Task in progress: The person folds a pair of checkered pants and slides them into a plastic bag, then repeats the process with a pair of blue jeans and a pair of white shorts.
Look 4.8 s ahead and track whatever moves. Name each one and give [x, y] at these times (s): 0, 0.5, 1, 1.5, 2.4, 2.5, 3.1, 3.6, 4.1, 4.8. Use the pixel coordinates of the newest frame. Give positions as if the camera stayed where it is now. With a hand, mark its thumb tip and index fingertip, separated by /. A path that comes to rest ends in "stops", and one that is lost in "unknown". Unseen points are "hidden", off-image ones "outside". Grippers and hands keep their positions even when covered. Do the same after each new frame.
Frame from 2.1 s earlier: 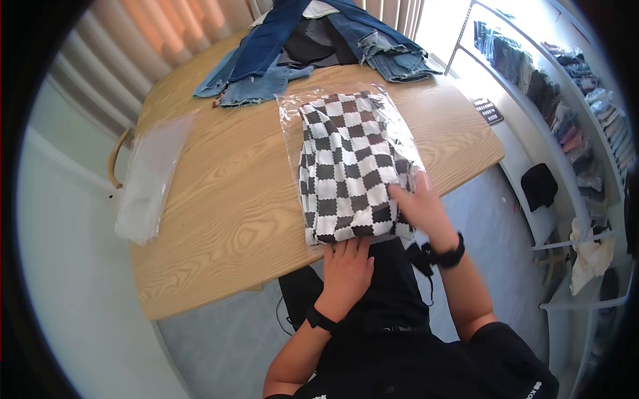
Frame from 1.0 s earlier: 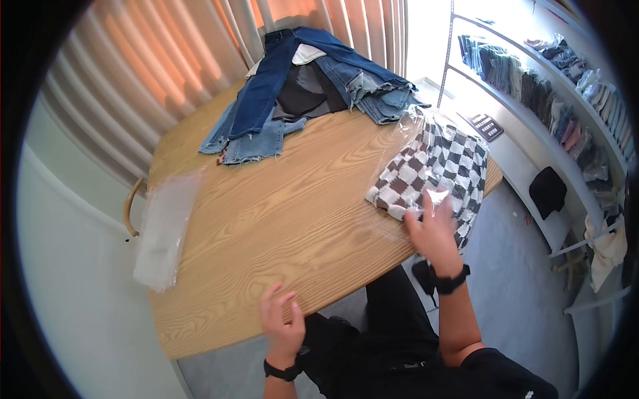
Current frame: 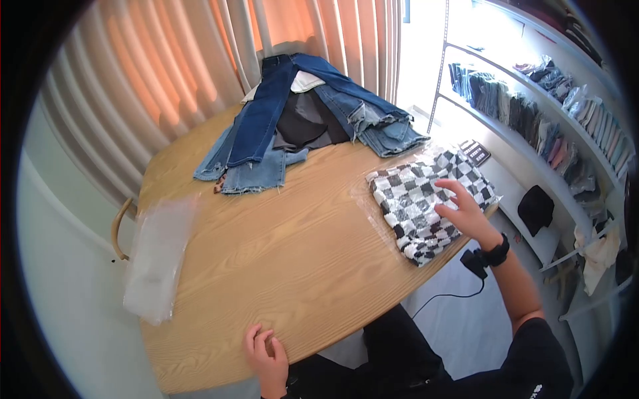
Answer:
dark blue jeans: [274, 90] [279, 84] [274, 90] [321, 189] [286, 226] [289, 224] [395, 229] [381, 247] [358, 277] [370, 269]
left hand: [275, 342]/[270, 336] [272, 334]/[269, 330] [272, 339]/[269, 334] [285, 341]/[267, 316] outside/[190, 386] outside/[189, 385] [219, 370]/[203, 365] [191, 371]/[175, 362] [217, 364]/[201, 354] [241, 235]/[237, 235]
right hand: [439, 209]/[437, 188] [401, 123]/[397, 117] [380, 97]/[382, 90] outside [320, 179]/[323, 159] [310, 163]/[313, 144] [488, 186]/[486, 170] [324, 185]/[313, 165] [299, 215]/[291, 201] [361, 259]/[353, 251]

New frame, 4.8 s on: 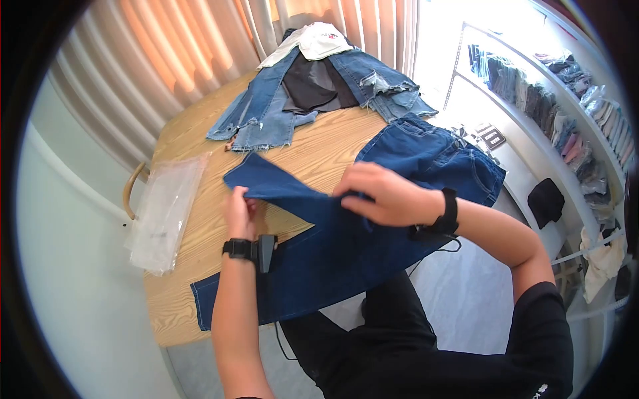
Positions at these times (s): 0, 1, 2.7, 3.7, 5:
dark blue jeans: [369, 231] [341, 221] [405, 180] [317, 208] [313, 212]
left hand: [245, 187]/[242, 188] [228, 313]/[208, 296] [138, 325]/[133, 319] [161, 255]/[164, 259] [168, 276]/[173, 279]
right hand: [349, 205]/[342, 196] [439, 157]/[440, 148] [532, 113]/[526, 112] [454, 109]/[458, 101] [454, 113]/[455, 112]

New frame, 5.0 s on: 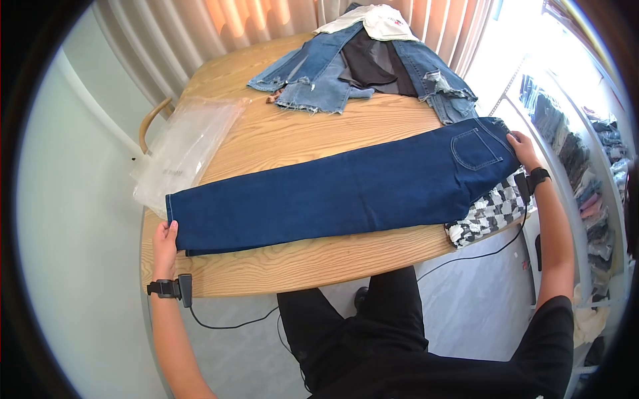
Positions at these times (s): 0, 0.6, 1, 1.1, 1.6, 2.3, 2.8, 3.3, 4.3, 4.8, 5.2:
dark blue jeans: [359, 190] [359, 190] [359, 190] [361, 189] [352, 197] [374, 209] [374, 212] [383, 207] [384, 199] [380, 198] [317, 212]
left hand: [175, 221]/[179, 226] [185, 245]/[185, 262] [190, 236]/[210, 235] [199, 230]/[216, 225] [171, 244]/[182, 226] [344, 233]/[342, 198] [364, 227]/[356, 198] [377, 224]/[372, 199] [384, 223]/[386, 200] [400, 230]/[390, 203] [274, 280]/[273, 268]
right hand: [507, 135]/[507, 135] [515, 155]/[524, 150] [503, 164]/[494, 165] [503, 159]/[494, 159] [488, 164]/[481, 160] [455, 185]/[447, 175] [456, 188]/[448, 178] [456, 189]/[448, 178] [456, 190]/[450, 181] [457, 192]/[454, 179] [359, 262]/[341, 225]

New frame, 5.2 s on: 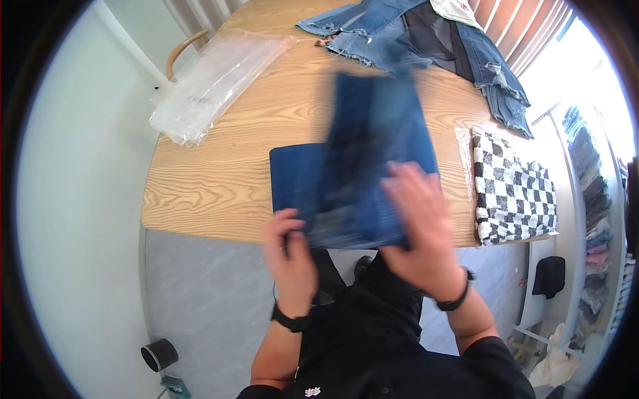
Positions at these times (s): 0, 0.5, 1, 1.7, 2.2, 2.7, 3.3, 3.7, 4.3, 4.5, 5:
dark blue jeans: [364, 168] [338, 184] [346, 188] [394, 203] [405, 216] [409, 218] [413, 196] [410, 194] [476, 228] [479, 230] [501, 240]
clear plastic bag: hidden hidden hidden hidden hidden hidden [215, 75] [219, 73] [299, 105] [312, 107] [391, 145]
left hand: [295, 233]/[297, 219] [276, 214]/[263, 190] [274, 219]/[274, 186] [306, 275]/[308, 250] [356, 239]/[355, 212] [399, 289]/[403, 233] [194, 106]/[192, 108] [181, 89]/[183, 80] [219, 177]/[226, 177] [244, 134]/[250, 127] [359, 205]/[380, 194]
right hand: [398, 234]/[392, 189] [354, 256]/[346, 218] [367, 180]/[373, 146] [405, 265]/[393, 252] [425, 265]/[417, 253] [415, 293]/[400, 262] [400, 246]/[407, 219] [401, 246]/[407, 214] [450, 268]/[457, 244] [454, 272]/[460, 250] [476, 274]/[485, 251]

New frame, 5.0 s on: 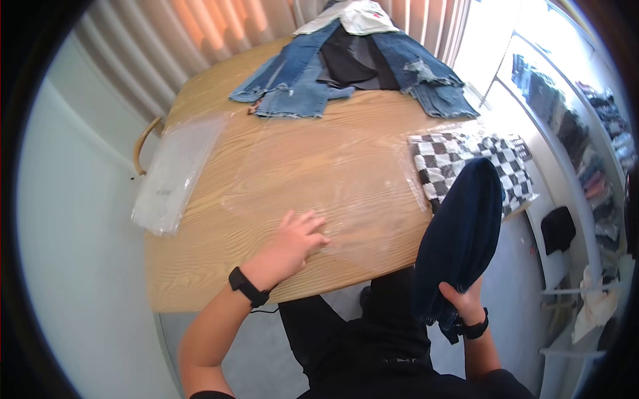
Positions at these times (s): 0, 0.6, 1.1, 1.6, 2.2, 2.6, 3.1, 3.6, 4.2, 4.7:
dark blue jeans: [459, 239] [404, 264] [368, 279] [329, 198] [428, 167] [460, 184] [463, 184] [455, 183] [476, 167] [475, 176]
clear plastic bag: [324, 192] [321, 197] [315, 215] [324, 194] [438, 170] [462, 185] [464, 186] [454, 187] [476, 166] [474, 177]
left hand: [313, 254]/[329, 238] [337, 246]/[335, 242] [307, 268]/[314, 253] [389, 359]/[410, 345] [329, 251]/[312, 207] [443, 252]/[429, 216] [447, 255]/[429, 220] [430, 240]/[412, 211] [432, 242]/[414, 211] [452, 234]/[439, 211]
right hand: [442, 282]/[447, 255] [432, 328]/[426, 300] [406, 331]/[390, 299] [349, 274]/[371, 205] [486, 222]/[489, 157] [537, 201]/[537, 182] [525, 176]/[533, 168] [513, 162]/[516, 163] [540, 114]/[537, 113] [522, 163]/[524, 170]

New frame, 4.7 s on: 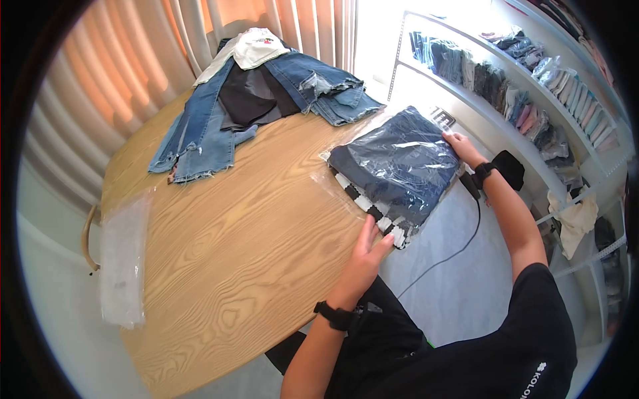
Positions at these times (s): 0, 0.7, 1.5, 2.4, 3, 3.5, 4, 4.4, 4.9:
dark blue jeans: [397, 168] [417, 124] stops
clear plastic bag: [397, 168] [417, 120] stops
left hand: [389, 236]/[370, 217] [296, 217]/[298, 205] [313, 187]/[320, 182] [309, 175]/[318, 175] [313, 178]/[318, 174] [319, 191]/[327, 186] [312, 181]/[318, 177] [313, 178]/[320, 175] [322, 183]/[328, 179]
right hand: [442, 134]/[447, 140] [381, 126]/[382, 108] [276, 40]/[277, 35] [283, 69]/[281, 58] [282, 72]/[276, 61] [284, 81]/[279, 66] [274, 80]/[277, 60] [273, 77]/[274, 60] [266, 88]/[266, 74]

